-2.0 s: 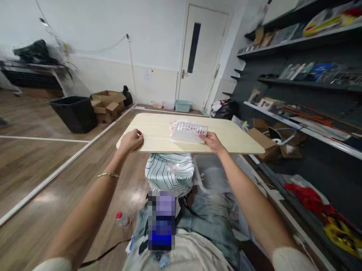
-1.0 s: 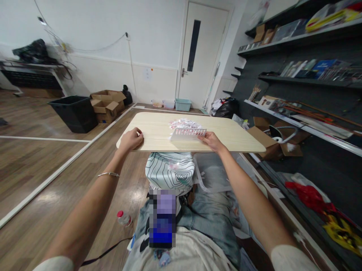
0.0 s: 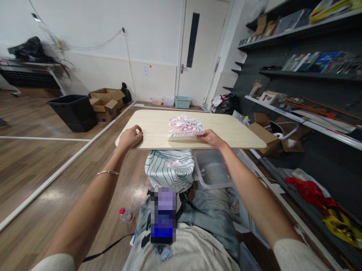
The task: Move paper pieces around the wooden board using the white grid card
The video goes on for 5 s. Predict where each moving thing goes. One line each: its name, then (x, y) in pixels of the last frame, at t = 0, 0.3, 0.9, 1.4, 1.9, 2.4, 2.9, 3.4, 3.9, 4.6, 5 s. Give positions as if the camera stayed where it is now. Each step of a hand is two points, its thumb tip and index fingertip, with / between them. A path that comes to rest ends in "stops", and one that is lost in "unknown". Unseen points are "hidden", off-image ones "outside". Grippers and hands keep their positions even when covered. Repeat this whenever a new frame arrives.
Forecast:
left hand: (140, 133)/(140, 132) (140, 133)/(140, 132) (140, 133)/(140, 132) (140, 133)/(140, 132) (139, 133)/(140, 132) (140, 134)/(140, 132) (139, 134)/(139, 133) (139, 132)/(137, 132) (138, 134)/(138, 132) (135, 144)/(130, 147) (159, 230)/(152, 213)
right hand: (195, 138)/(194, 137) (196, 140)/(196, 138) (194, 139)/(193, 137) (195, 140)/(194, 139) (198, 135)/(196, 133) (197, 134)/(197, 131) stops

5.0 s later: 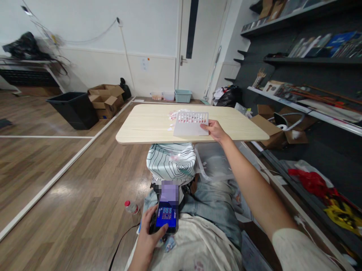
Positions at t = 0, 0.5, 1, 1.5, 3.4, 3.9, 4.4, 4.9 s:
left hand: (164, 220)/(157, 205) (168, 213)/(158, 201) (168, 211)/(159, 200) (166, 210)/(159, 200) (142, 126)/(140, 126) (145, 126)/(145, 127) stops

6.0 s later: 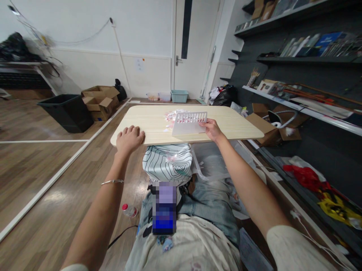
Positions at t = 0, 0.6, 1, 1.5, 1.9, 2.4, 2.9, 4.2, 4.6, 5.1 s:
left hand: (142, 131)/(141, 131) (146, 192)/(146, 185) (165, 211)/(155, 197) (166, 212)/(155, 197) unknown

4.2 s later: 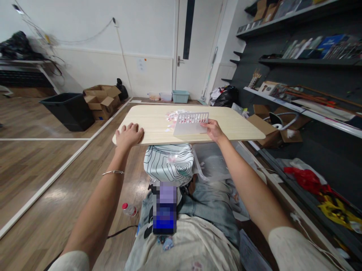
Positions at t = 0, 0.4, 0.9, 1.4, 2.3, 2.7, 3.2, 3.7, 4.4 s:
white slotted grid card: (191, 123) (191, 123) (193, 119) (192, 121) (186, 122) (192, 120) (188, 125) (201, 127) (216, 122)
right hand: (199, 125)/(199, 122) (199, 125)/(199, 122) (199, 122)/(201, 119) (198, 123)/(199, 120) (194, 124)/(193, 122) (199, 122)/(199, 120) (195, 125)/(194, 124) (209, 126)/(207, 124) (221, 123)/(224, 120)

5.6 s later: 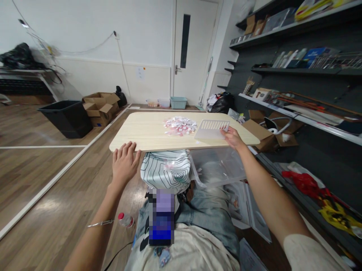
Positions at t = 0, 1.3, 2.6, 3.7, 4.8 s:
left hand: (138, 151)/(136, 142) (162, 220)/(153, 206) (142, 202)/(142, 198) (140, 140)/(141, 143) (142, 136)/(141, 134)

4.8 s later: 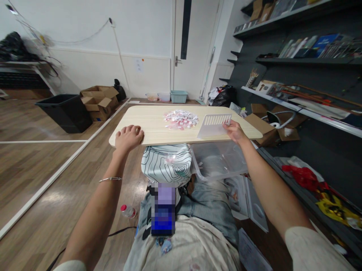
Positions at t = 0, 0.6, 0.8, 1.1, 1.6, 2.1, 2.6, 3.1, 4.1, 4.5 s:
left hand: (142, 130)/(141, 128) (141, 130)/(140, 129) (141, 130)/(140, 129) (141, 130)/(140, 128) (141, 130)/(140, 128) (141, 130)/(140, 128) (140, 135)/(140, 132) (140, 145)/(137, 136) stops

